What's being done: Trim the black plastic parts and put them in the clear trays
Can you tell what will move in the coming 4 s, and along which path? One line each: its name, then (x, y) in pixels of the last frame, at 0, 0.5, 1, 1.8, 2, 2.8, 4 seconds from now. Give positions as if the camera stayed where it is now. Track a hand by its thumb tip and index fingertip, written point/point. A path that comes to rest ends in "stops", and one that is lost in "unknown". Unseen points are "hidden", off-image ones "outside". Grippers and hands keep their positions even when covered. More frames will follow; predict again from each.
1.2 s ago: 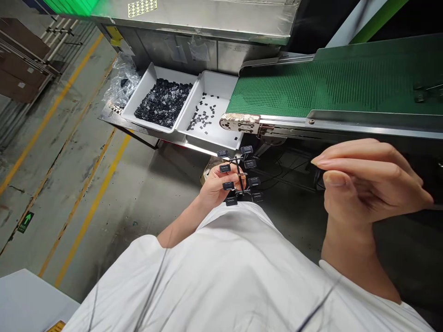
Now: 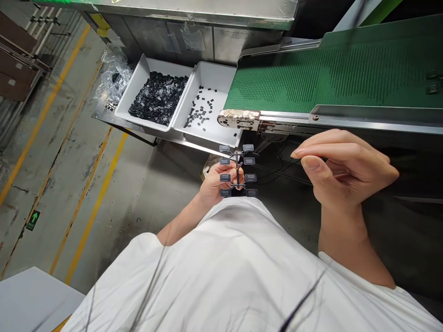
black plastic sprue with parts: (238, 171) (236, 171) (221, 175) (221, 160) (226, 150) (151, 91) (154, 89)
left hand: (240, 173)/(232, 172) (238, 174)/(232, 174) (222, 174)/(222, 176) (224, 162)/(222, 166) (229, 151)/(228, 156) (151, 77)/(163, 85) (159, 86)/(159, 91)
right hand: (299, 154)/(301, 156) (287, 159)/(288, 160) (242, 182)/(242, 174) (232, 162)/(226, 160) (237, 151)/(233, 147) (144, 85)/(148, 92) (150, 81)/(152, 86)

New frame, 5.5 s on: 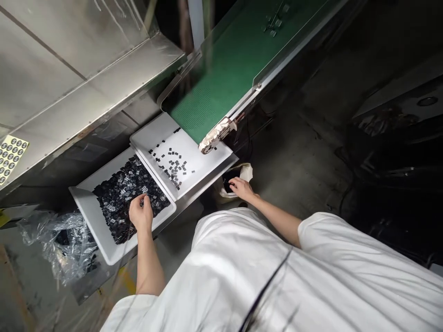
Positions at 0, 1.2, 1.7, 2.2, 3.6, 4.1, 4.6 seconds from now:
black plastic sprue with parts: (276, 19) (276, 19) (273, 23) (274, 12) outside outside (264, 6)
left hand: (146, 199)/(147, 197) (278, 40)/(252, 28) (285, 27)/(258, 9) (283, 17)/outside outside outside outside
right hand: (231, 187)/(228, 187) outside unknown

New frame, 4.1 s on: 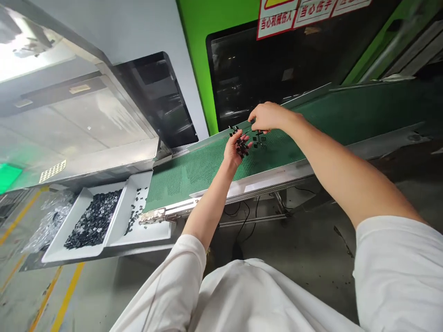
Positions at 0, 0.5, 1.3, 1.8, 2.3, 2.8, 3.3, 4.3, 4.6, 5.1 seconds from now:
black plastic sprue with parts: (240, 144) (199, 154) (130, 286) outside outside outside (25, 234) (55, 217) (67, 215) (74, 216)
left hand: (240, 130)/(243, 130) (187, 141)/(199, 139) (113, 274)/(143, 243) outside/(73, 324) outside outside/(13, 276) (37, 226)/(66, 214) (68, 207)/(81, 201) (78, 206)/(86, 206) (84, 208)/(89, 207)

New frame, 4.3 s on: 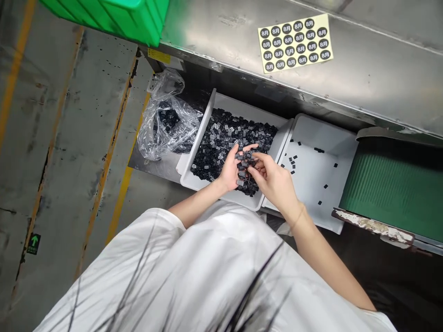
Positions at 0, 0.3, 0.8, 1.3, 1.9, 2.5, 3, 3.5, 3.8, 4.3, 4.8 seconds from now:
black plastic sprue with parts: (246, 168) (247, 164) (240, 161) (234, 165) (241, 165) (238, 160) (244, 160) (243, 164) (246, 165) (255, 168) (251, 167)
left hand: (238, 144)/(258, 143) (242, 144)/(256, 152) (241, 146)/(245, 147) (237, 144)/(243, 156) (245, 154)/(248, 154) (239, 144)/(244, 156) (249, 153)/(248, 156) (249, 152)/(242, 163) (249, 164)/(234, 167) (245, 160)/(240, 162) (248, 159)/(246, 156)
right hand: (251, 169)/(250, 160) (246, 167)/(247, 171) (242, 163)/(243, 166) (234, 165)/(240, 167) (240, 161)/(245, 163) (242, 160)/(248, 165) (246, 161)/(246, 165) (245, 166)/(242, 172) (250, 162)/(253, 167) (256, 166)/(263, 166) (251, 166)/(256, 167)

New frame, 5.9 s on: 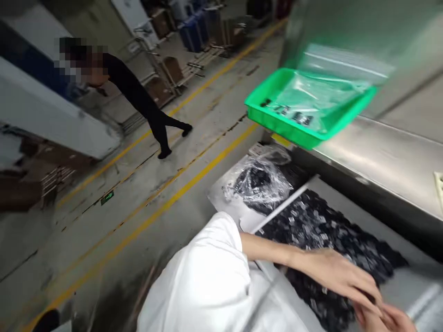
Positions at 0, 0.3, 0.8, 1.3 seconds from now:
black plastic sprue with parts: (374, 304) (370, 310) (363, 319) outside
left hand: (369, 306)/(364, 311) (358, 299)/(348, 304) (314, 250)/(316, 253) (339, 303)/(327, 297)

